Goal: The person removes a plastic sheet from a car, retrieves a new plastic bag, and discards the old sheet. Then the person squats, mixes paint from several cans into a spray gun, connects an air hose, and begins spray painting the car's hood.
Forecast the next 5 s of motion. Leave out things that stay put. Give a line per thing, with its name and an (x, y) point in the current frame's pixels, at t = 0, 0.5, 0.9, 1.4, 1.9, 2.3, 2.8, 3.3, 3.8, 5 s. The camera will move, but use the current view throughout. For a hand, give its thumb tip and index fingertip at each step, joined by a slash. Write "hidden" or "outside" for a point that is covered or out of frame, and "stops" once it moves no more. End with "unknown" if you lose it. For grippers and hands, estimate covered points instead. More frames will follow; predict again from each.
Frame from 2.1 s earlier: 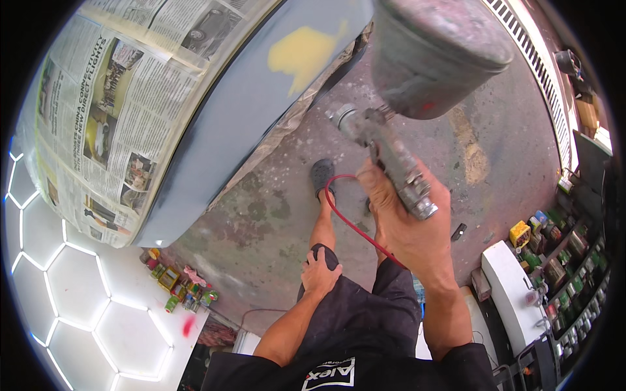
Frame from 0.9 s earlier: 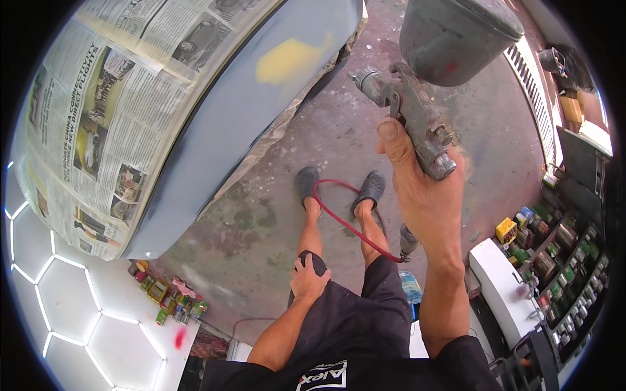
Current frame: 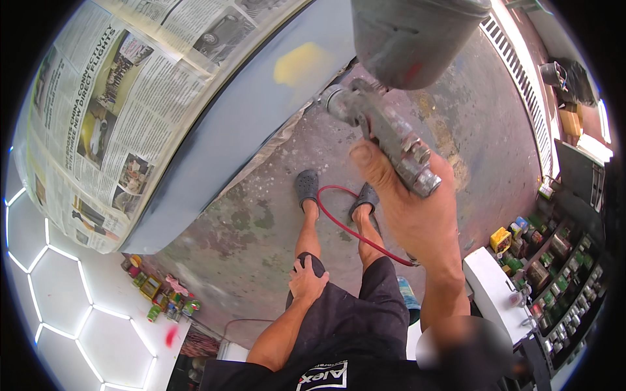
gray metal spray gun with paint cup: (391, 112) (390, 91) (385, 90) (377, 100) (392, 93) (428, 72) (360, 153) (439, 127) (429, 123) (395, 152)
red air hose: (340, 223) (329, 221) (324, 225) (320, 226) (325, 225) (332, 219) (324, 226) (340, 217) (352, 221) (336, 233)
right hand: (354, 153)/(362, 142) (352, 133)/(364, 126) (347, 134)/(359, 130) (340, 143)/(351, 139) (351, 125)/(354, 126) (384, 95)/(385, 104) (334, 198)/(345, 183) (404, 146)/(401, 144) (399, 138)/(395, 142) (356, 186)/(365, 176)

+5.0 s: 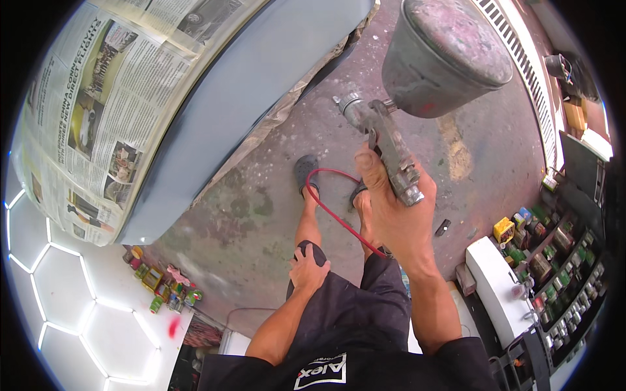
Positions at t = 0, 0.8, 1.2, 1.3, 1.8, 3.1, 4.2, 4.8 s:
gray metal spray gun with paint cup: (393, 125) (420, 114) (392, 127) (428, 133) (484, 255) (398, 366) (228, 386) (210, 338)
red air hose: (331, 212) (323, 212) (311, 221) (314, 225) (329, 261) (305, 355) (243, 368) (211, 345)
left hand: (328, 265)/(307, 245) (328, 260)/(308, 241) (326, 258)/(307, 239) (324, 257)/(305, 237) (309, 256)/(295, 233) (312, 322)/(302, 309) (294, 343)/(292, 335) (200, 314)/(207, 302)
right hand: (351, 161)/(361, 151) (381, 143)/(386, 138) (358, 163)/(367, 152) (393, 162)/(394, 155) (465, 256)/(457, 245) (378, 368)/(376, 354) (221, 383)/(223, 373) (205, 340)/(209, 333)

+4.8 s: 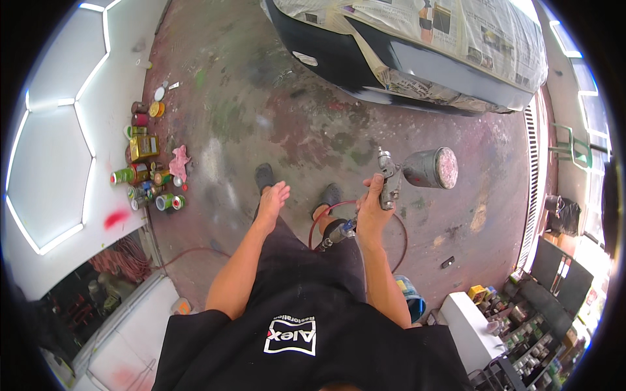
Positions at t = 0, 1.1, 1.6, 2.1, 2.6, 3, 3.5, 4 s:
gray metal spray gun with paint cup: (396, 176) (345, 133) (335, 136) (340, 139) (339, 138) (339, 139) (336, 134) (331, 110)
red air hose: (328, 208) (340, 157) (332, 158) (337, 165) (337, 166) (337, 166) (334, 166) (333, 174)
left hand: (277, 183)/(283, 183) (323, 75)/(341, 72) (332, 79)/(342, 83) (338, 89)/(339, 89) (345, 86)/(341, 88) (344, 88)/(339, 89) (332, 83)/(331, 89) (309, 120)/(313, 123)
right hand: (378, 177)/(371, 179) (338, 126)/(336, 129) (329, 130)/(325, 131) (334, 132)/(329, 133) (332, 132)/(331, 133) (333, 132)/(329, 133) (330, 128)/(327, 128) (323, 107)/(319, 109)

